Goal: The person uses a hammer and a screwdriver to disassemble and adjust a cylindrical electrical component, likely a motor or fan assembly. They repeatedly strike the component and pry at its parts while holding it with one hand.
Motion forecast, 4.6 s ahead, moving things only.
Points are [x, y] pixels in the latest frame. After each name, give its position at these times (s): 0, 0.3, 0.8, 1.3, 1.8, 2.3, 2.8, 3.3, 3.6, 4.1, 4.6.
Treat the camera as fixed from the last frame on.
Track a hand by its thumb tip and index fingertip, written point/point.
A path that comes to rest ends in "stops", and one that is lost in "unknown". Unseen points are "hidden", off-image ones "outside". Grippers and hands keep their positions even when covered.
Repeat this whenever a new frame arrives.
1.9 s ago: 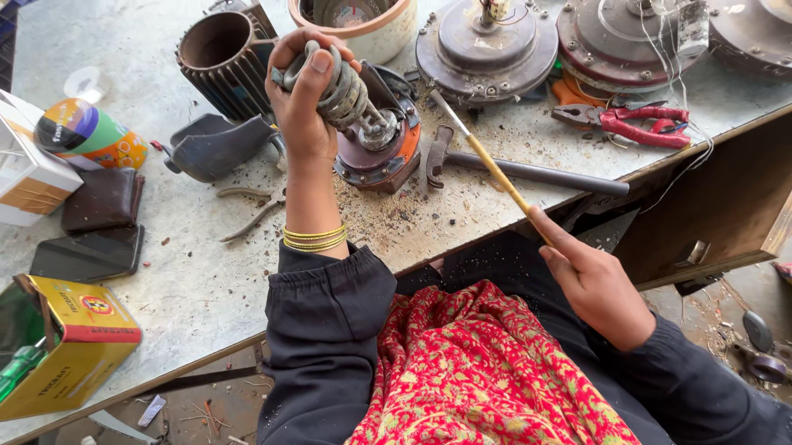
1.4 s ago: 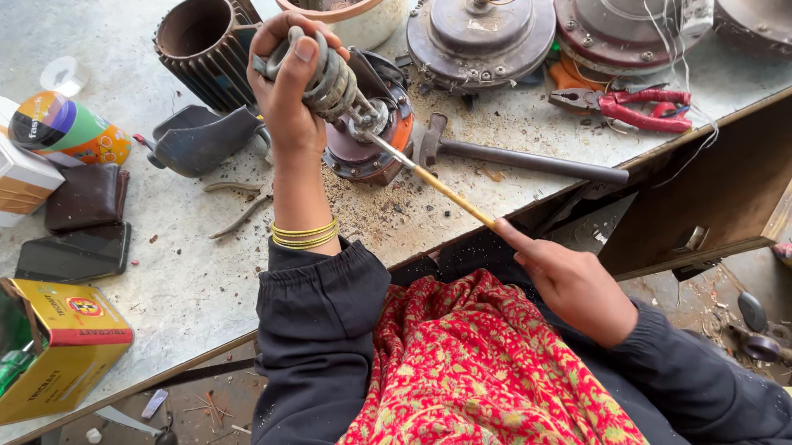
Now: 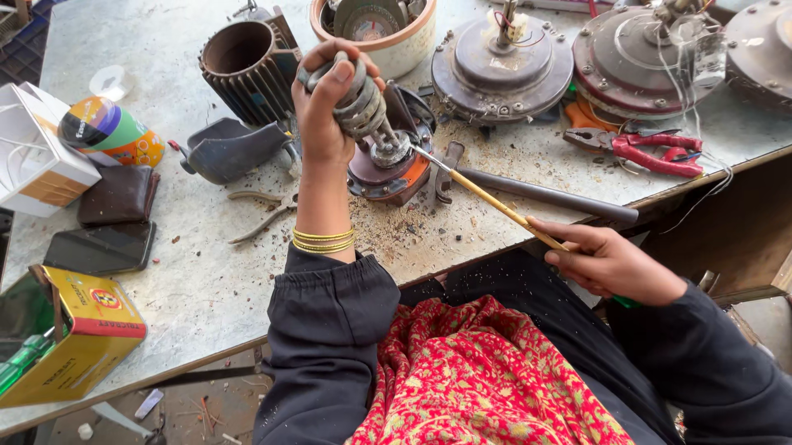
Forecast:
coiled heating element with round flange: [380, 133] [387, 132] [388, 137] [365, 112] [386, 130] [386, 133] [390, 132] [388, 132] [389, 131] [394, 132] [397, 135]
long yellow screwdriver with green handle: [520, 220] [530, 202] [542, 192] [472, 280] [529, 176] [508, 140] stops
left hand: [345, 70]/[355, 55] [357, 75]/[365, 55] [365, 81]/[373, 59] [298, 49]/[313, 49] [343, 67]/[342, 55] [364, 69]/[355, 60] [388, 75]/[372, 65] [382, 72]/[367, 65] [375, 70]/[361, 64] [384, 74]/[367, 65] [389, 75]/[371, 64]
right hand: [551, 258]/[531, 213] [597, 258]/[566, 205] [597, 225]/[558, 187] [503, 311]/[472, 274] [567, 236]/[562, 190] [502, 146]/[486, 127] [429, 151]/[428, 136] [432, 153]/[432, 142] [432, 153]/[425, 134] [431, 163]/[434, 147] [434, 154]/[435, 135]

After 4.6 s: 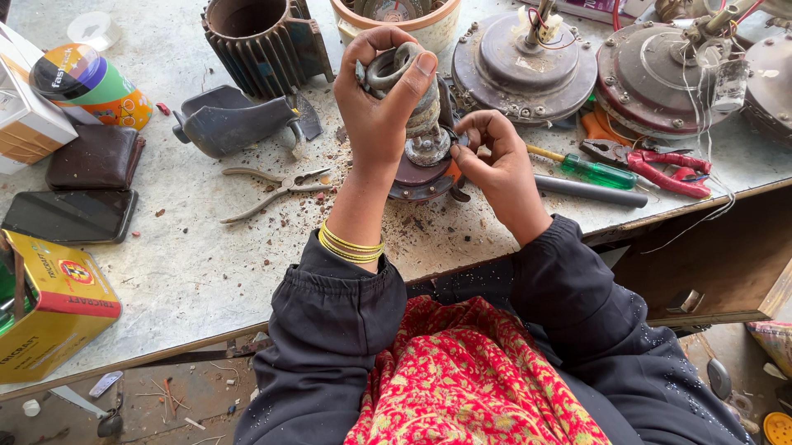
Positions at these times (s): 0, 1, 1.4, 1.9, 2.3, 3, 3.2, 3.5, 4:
coiled heating element with round flange: [423, 129] [422, 129] [426, 126] [434, 135] [398, 101] [414, 122] [415, 122] [418, 129] [404, 100]
left hand: [425, 60]/[405, 46] [427, 60]/[404, 51] [443, 96]/[446, 45] [457, 82]/[437, 45] [419, 44]/[383, 5] [451, 94]/[436, 38] [454, 90]/[436, 40] [461, 100]/[442, 45] [419, 49]/[400, 33]
right hand: [453, 152]/[456, 132] [448, 179]/[461, 175] [434, 185]/[466, 166] [440, 180]/[462, 181] [401, 268]/[405, 262] [436, 161]/[437, 134] [430, 166]/[445, 151] [426, 171]/[447, 159] [375, 280]/[377, 274]

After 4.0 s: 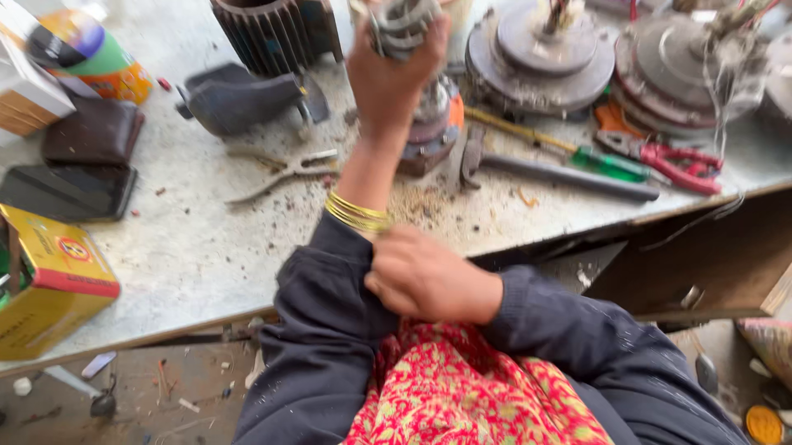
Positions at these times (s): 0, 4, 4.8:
coiled heating element with round flange: [424, 89] [394, 99] [420, 94]
left hand: [443, 36]/[422, 19] [261, 28]/[300, 28] [324, 14]/[376, 21]
right hand: [390, 271]/[393, 265] [470, 92]/[464, 85] [478, 96]/[460, 55]

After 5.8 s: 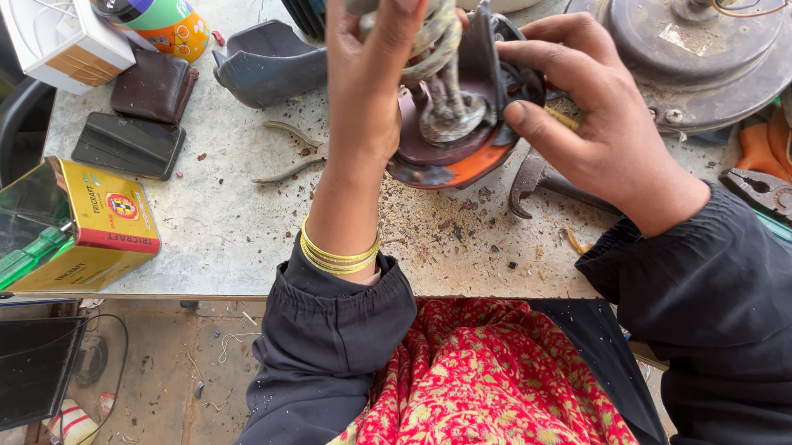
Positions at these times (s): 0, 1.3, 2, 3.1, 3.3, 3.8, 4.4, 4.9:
coiled heating element with round flange: [445, 96] [494, 70] [521, 76] [528, 53] [549, 15] [519, 44] [525, 76] [517, 80]
left hand: [393, 6]/outside outside [490, 121]/[450, 35] [496, 115]/[454, 61] [504, 82]/[472, 26] [478, 79]/outside [550, 93]/outside [550, 111]/outside
right hand: [509, 111]/[504, 43] [625, 1]/outside outside outside outside outside [585, 24]/outside [640, 186]/[656, 131]

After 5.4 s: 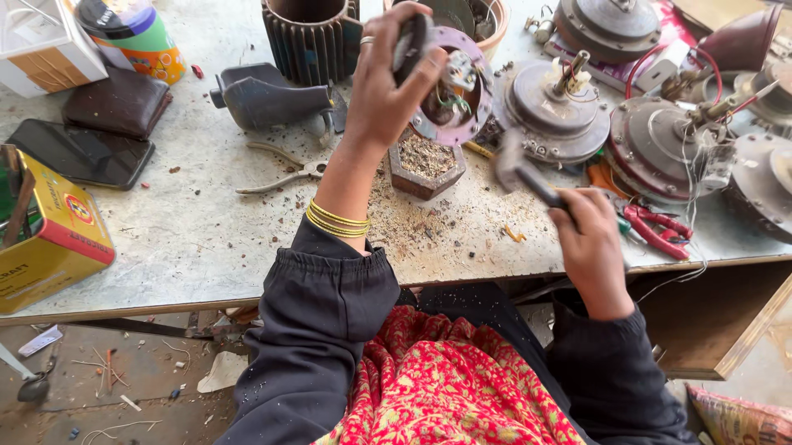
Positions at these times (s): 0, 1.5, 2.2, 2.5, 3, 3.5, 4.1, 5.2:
coiled heating element with round flange: [448, 89] [466, 76] [462, 78] [466, 74] [463, 73] [452, 81] [461, 81] [429, 72]
claw hammer with dark handle: [544, 192] [539, 115] [656, 236] [768, 235] [654, 164] [522, 82] [622, 214] [561, 120]
left hand: [445, 64]/[432, 22] [425, 20]/outside [425, 20]/outside [424, 18]/[431, 8] [419, 6]/[419, 35] [409, 20]/[411, 34] [413, 18]/[404, 55] [367, 23]/[381, 15]
right hand: [552, 211]/[556, 191] [603, 149]/[604, 127] [612, 158]/[611, 136] [631, 142]/[632, 124] [646, 133]/[672, 88] [554, 150]/[570, 91] [559, 155]/[570, 99] [555, 163]/[583, 105]

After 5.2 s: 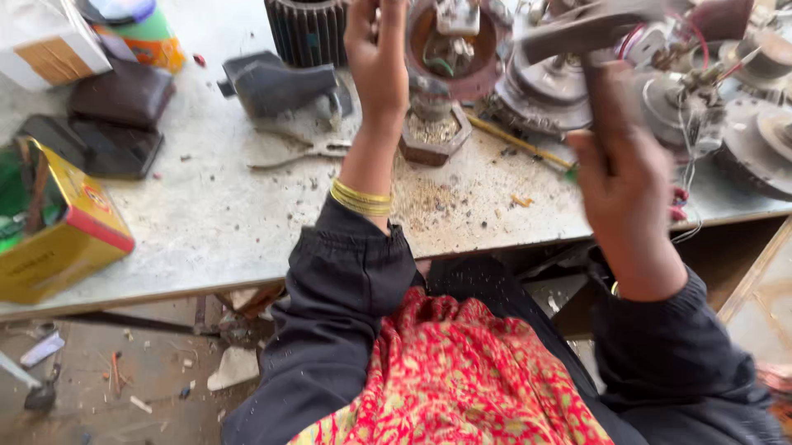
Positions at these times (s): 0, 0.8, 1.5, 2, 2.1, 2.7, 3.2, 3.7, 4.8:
coiled heating element with round flange: [448, 52] [440, 40] [452, 57] [446, 26] [444, 29] [460, 39] [481, 41] [484, 45] [491, 112]
long yellow screwdriver with green handle: [538, 152] [538, 152] [538, 152] [538, 152] [538, 152] [538, 152] [538, 152] [538, 152] [716, 192]
claw hammer with dark handle: [600, 80] [582, 170] [617, 164] stops
left hand: [391, 1]/outside outside outside outside outside outside [441, 7]/outside [460, 23]/outside [500, 57]/[487, 79]
right hand: [573, 138]/[603, 80] [547, 186]/[543, 156] [529, 164]/[540, 141] [452, 72]/[468, 26] [452, 74]/[464, 33] [467, 75]/[483, 50] [487, 61]/[504, 52] [588, 170]/[591, 160] [709, 273]/[703, 265]

